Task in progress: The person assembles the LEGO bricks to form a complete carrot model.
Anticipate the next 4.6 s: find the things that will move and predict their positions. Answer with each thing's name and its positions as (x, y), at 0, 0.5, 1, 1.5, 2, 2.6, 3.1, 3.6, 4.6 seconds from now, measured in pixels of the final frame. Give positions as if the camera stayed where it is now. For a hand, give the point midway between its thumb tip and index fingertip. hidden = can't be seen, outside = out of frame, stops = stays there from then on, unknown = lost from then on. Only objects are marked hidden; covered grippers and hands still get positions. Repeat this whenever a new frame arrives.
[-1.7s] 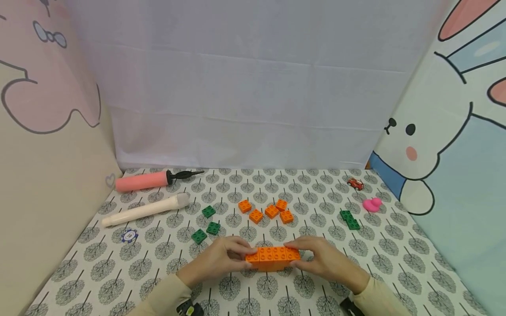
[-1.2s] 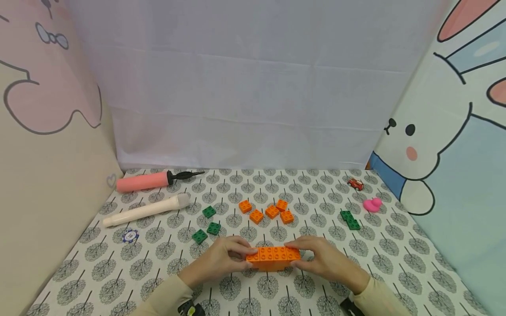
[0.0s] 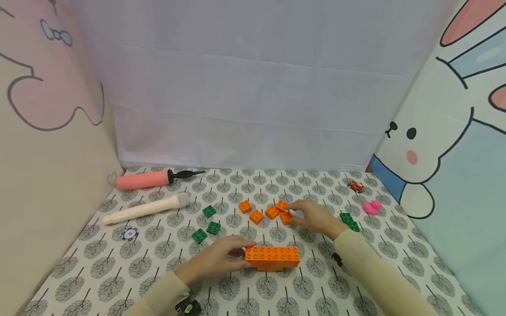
small orange brick: (286, 218) (287, 217) (290, 225) (288, 249) stops
right hand: (286, 214) (285, 218) (289, 226) (287, 251) (287, 252) (285, 253) (286, 252) (285, 253) (279, 207)

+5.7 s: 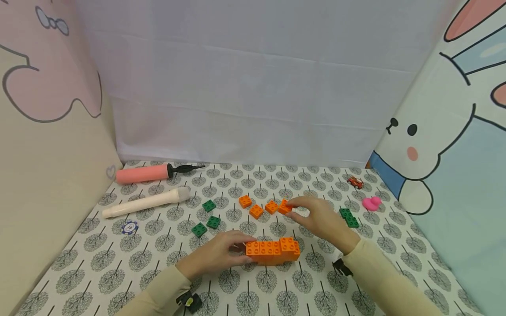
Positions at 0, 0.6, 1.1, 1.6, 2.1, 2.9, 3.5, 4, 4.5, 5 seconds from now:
small orange brick: (285, 207) (274, 240) (274, 244) stops
left hand: (253, 250) (253, 251) (253, 250) (253, 250) (254, 250) (254, 250) (253, 245) (250, 200) (249, 203) (248, 204)
right hand: (284, 211) (274, 245) (274, 248) (274, 251) (274, 251) (276, 252) (287, 247) stops

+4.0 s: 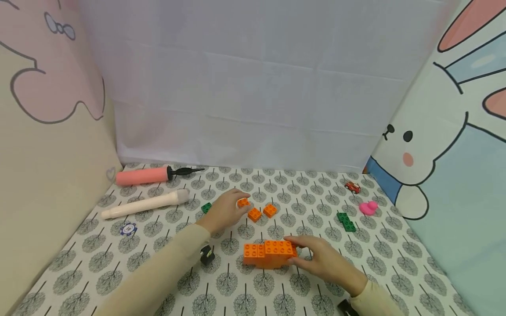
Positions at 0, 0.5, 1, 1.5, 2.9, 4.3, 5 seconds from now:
small orange brick: (243, 203) (244, 204) (245, 205) (241, 213) (258, 246) stops
left hand: (249, 203) (247, 206) (246, 207) (242, 214) (259, 252) stops
right hand: (283, 249) (284, 249) (284, 250) (284, 250) (283, 248) (283, 248) (276, 205)

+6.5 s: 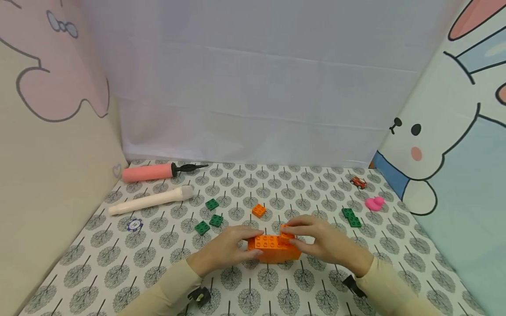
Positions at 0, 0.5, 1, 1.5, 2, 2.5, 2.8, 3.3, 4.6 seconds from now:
small orange brick: (259, 211) (259, 211) (259, 211) (259, 211) (259, 211) (259, 211) (259, 211) (259, 211) (267, 220)
left hand: (262, 242) (261, 243) (262, 243) (262, 243) (262, 243) (262, 243) (262, 242) (258, 207) (268, 220)

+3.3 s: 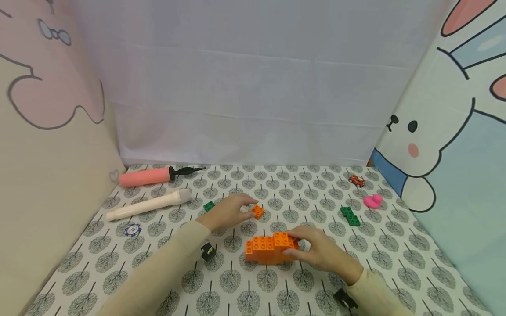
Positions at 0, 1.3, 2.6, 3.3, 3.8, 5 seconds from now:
small orange brick: (258, 212) (264, 221) (267, 239) stops
left hand: (256, 209) (266, 222) (268, 240) stops
right hand: (281, 244) (283, 244) (281, 243) (280, 244) (280, 244) (350, 219)

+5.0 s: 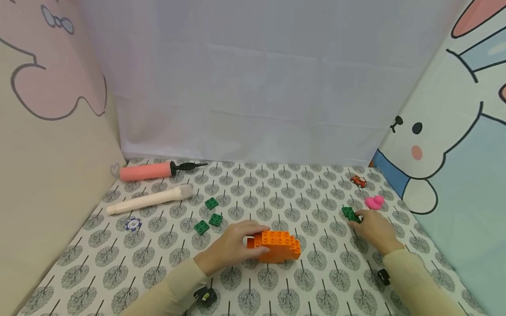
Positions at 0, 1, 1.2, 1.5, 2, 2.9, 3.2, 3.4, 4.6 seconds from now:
small green brick: (355, 219) (294, 233) (291, 237) stops
small green brick: (348, 212) (348, 212) (348, 212) (348, 212) (348, 212) (348, 212) (348, 212) (348, 212) (290, 219)
right hand: (351, 219) (292, 235) (288, 238) (289, 240) (289, 240) (291, 236) (312, 210) (334, 203) (288, 221)

